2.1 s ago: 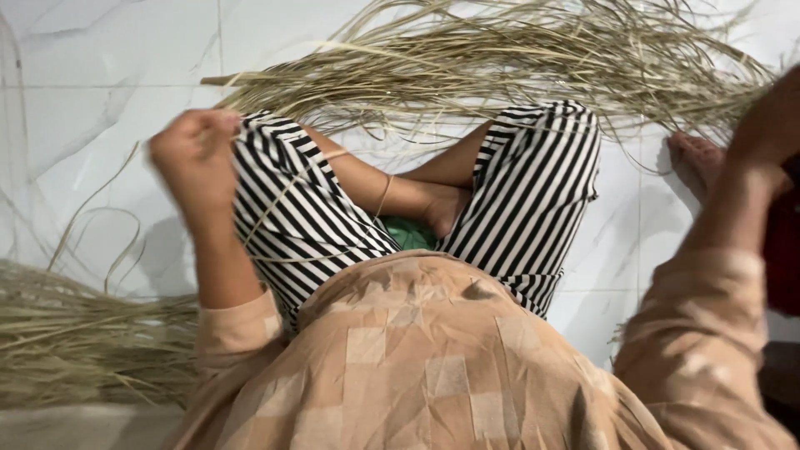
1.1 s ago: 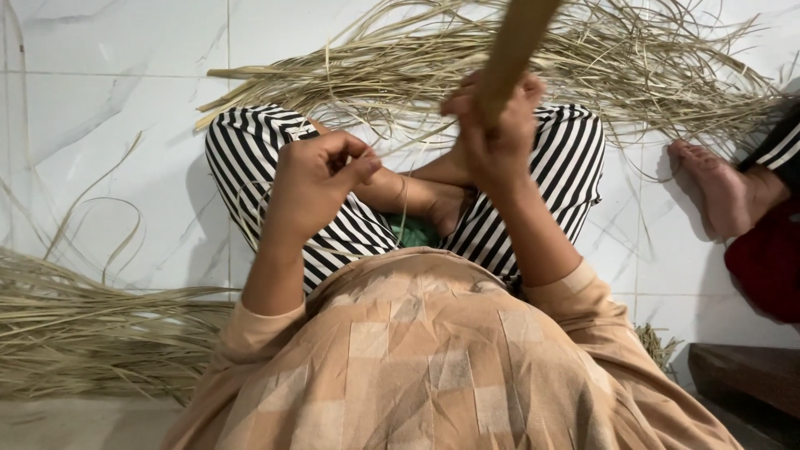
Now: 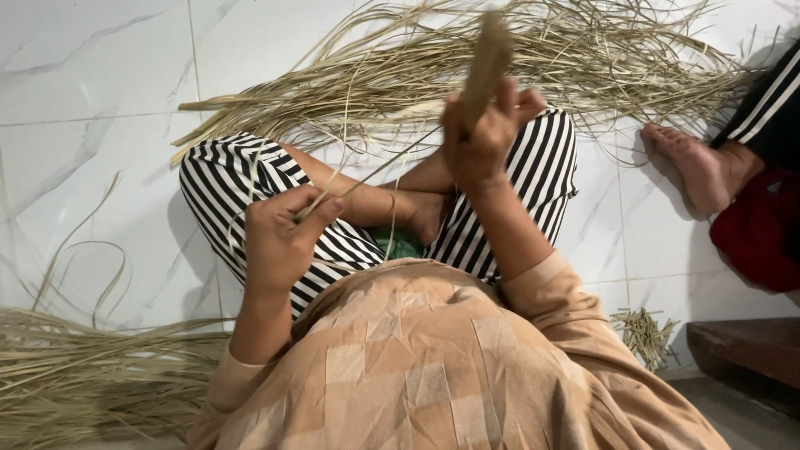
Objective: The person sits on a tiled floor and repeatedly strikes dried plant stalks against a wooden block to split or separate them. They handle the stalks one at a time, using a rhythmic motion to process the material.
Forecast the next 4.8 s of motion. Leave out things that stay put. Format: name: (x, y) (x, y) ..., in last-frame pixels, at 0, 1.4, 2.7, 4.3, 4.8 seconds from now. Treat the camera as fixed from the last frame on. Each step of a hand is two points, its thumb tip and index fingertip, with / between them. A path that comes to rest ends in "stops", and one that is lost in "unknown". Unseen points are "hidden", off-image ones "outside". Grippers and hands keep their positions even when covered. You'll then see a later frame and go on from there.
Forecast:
flat wooden stick: (481, 77) (626, 46) (429, 100) (596, 74) (457, 97)
small bunch of dried plant strips: (350, 185) (278, 172) (356, 181) (244, 222) (350, 192)
left hand: (344, 199)/(342, 216) (287, 148)/(294, 158) (379, 173)/(381, 167) (210, 196)/(209, 188) (369, 192)/(358, 207)
right hand: (454, 96)/(466, 120) (603, 60)/(637, 61) (421, 114)/(433, 134) (586, 66)/(555, 91) (412, 129)/(417, 138)

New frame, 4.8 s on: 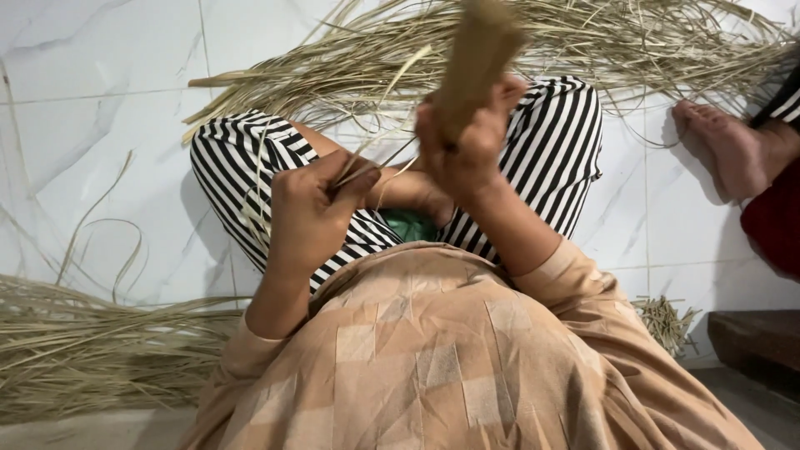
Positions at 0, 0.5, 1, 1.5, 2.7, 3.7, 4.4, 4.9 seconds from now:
flat wooden stick: (472, 69) (608, 31) (717, 67) (301, 177) hidden (449, 89) (401, 121) (453, 29)
small bunch of dried plant strips: (356, 172) (314, 160) (211, 184) (240, 222) (287, 98) (413, 130) (435, 100) (423, 132)
left hand: (376, 173)/(364, 188) (318, 174)/(320, 184) (200, 134)/(210, 144) (210, 100)/(191, 78) (301, 82)/(310, 89) (424, 167)/(420, 178) (396, 167)/(390, 167) (399, 184)/(402, 204)
right hand: (423, 104)/(429, 114) (580, 29)/(561, 62) (757, 32)/(751, 45) (332, 182)/(316, 167) unknown

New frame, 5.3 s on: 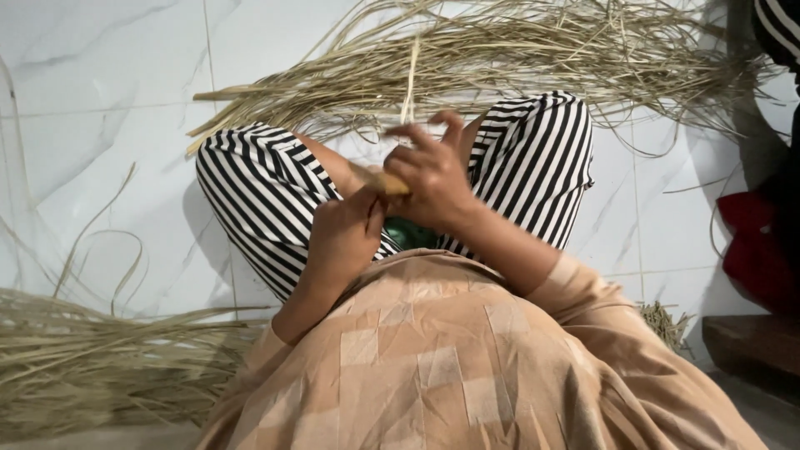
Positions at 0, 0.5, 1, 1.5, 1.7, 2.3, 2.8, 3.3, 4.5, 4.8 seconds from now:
flat wooden stick: (385, 184) (530, 22) (451, 127) (476, 117) (511, 73) (421, 126) (512, 89) (500, 27) (379, 187) (421, 118)
small bunch of dried plant strips: (410, 106) (427, 154) (412, 175) (425, 165) (432, 156) (395, 85) (410, 169) (404, 163) (386, 128) (398, 194)
left hand: (384, 198)/(385, 201) (364, 224)/(376, 237) (383, 218)/(377, 229) (410, 192)/(398, 198) (413, 196)/(401, 205) (380, 202)/(373, 209) (366, 213)/(360, 221) (355, 225)/(352, 242) (354, 229)/(351, 244) (369, 244)/(367, 254)
right hand: (381, 171)/(392, 183) outside/(518, 14) (418, 124)/(429, 142) (418, 128)/(421, 149) (453, 78)/(456, 105) (368, 137)/(390, 160) (429, 117)/(440, 142) (453, 54)/(469, 66) (357, 162)/(373, 177) (410, 127)/(421, 146)

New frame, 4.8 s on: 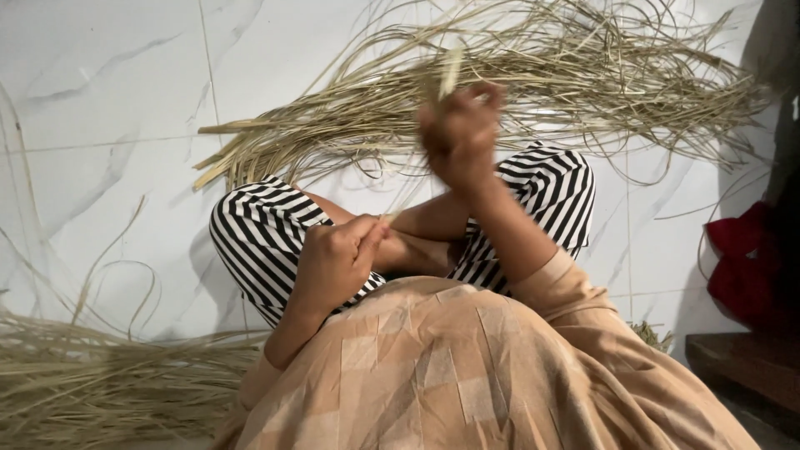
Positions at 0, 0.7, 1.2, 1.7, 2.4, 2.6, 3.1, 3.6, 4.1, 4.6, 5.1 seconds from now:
flat wooden stick: (435, 106) (467, 65) (404, 141) (518, 47) (431, 146) (515, 71) (406, 161) (499, 75) (387, 170) (477, 78) (335, 215)
small bunch of dried plant strips: (412, 181) (419, 176) (392, 199) (422, 171) (401, 193) (414, 181) (382, 155) (401, 186) (377, 211) (390, 201) (378, 148)
left hand: (385, 229)/(382, 239) (382, 231)/(386, 237) (375, 223)/(372, 231) (370, 244)/(366, 260) (373, 233)/(369, 247) (360, 248)/(364, 255) (351, 240)/(349, 244) (357, 257)/(351, 272) (349, 243)/(335, 263) (324, 251)/(332, 264) (353, 223)/(342, 222)
right hand: (425, 115)/(434, 134) (447, 69)/(461, 59) (388, 160)/(386, 162) (496, 29)/(502, 49) (410, 139)/(424, 142) (478, 73)/(490, 77) (417, 184)/(412, 160) (519, 69)/(482, 75) (354, 223)/(394, 190) (451, 89)/(469, 107) (355, 215)/(350, 196)

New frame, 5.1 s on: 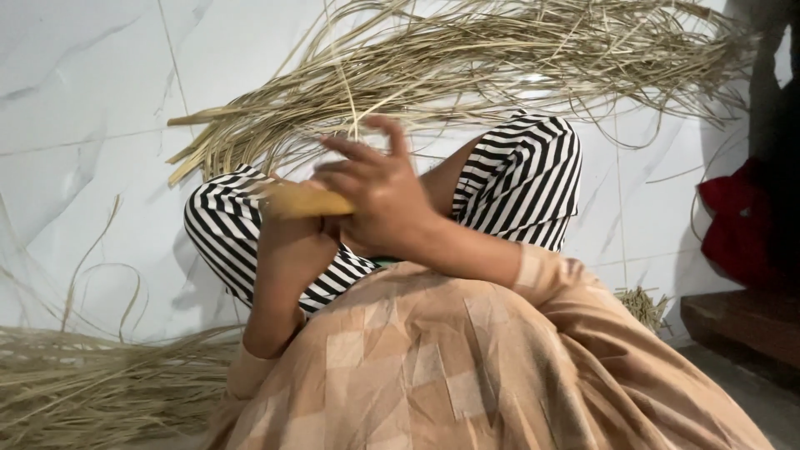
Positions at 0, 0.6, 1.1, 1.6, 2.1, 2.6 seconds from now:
flat wooden stick: (312, 200) (485, 41) (325, 186) (482, 46) (322, 142) (512, 34)
small bunch of dried plant strips: (354, 125) (382, 165) (365, 127) (370, 160) (353, 153) (364, 155)
left hand: (334, 207)/(323, 207) (315, 228)/(327, 238) (342, 207)/(340, 225) (289, 225)/(304, 240) (323, 199)/(328, 210) (260, 221)/(277, 237)
right hand: (334, 198)/(326, 178) (460, 45)/(463, 55) (333, 167)/(336, 185) (457, 54)/(461, 62) (340, 163)/(345, 187) (491, 29)/(484, 63)

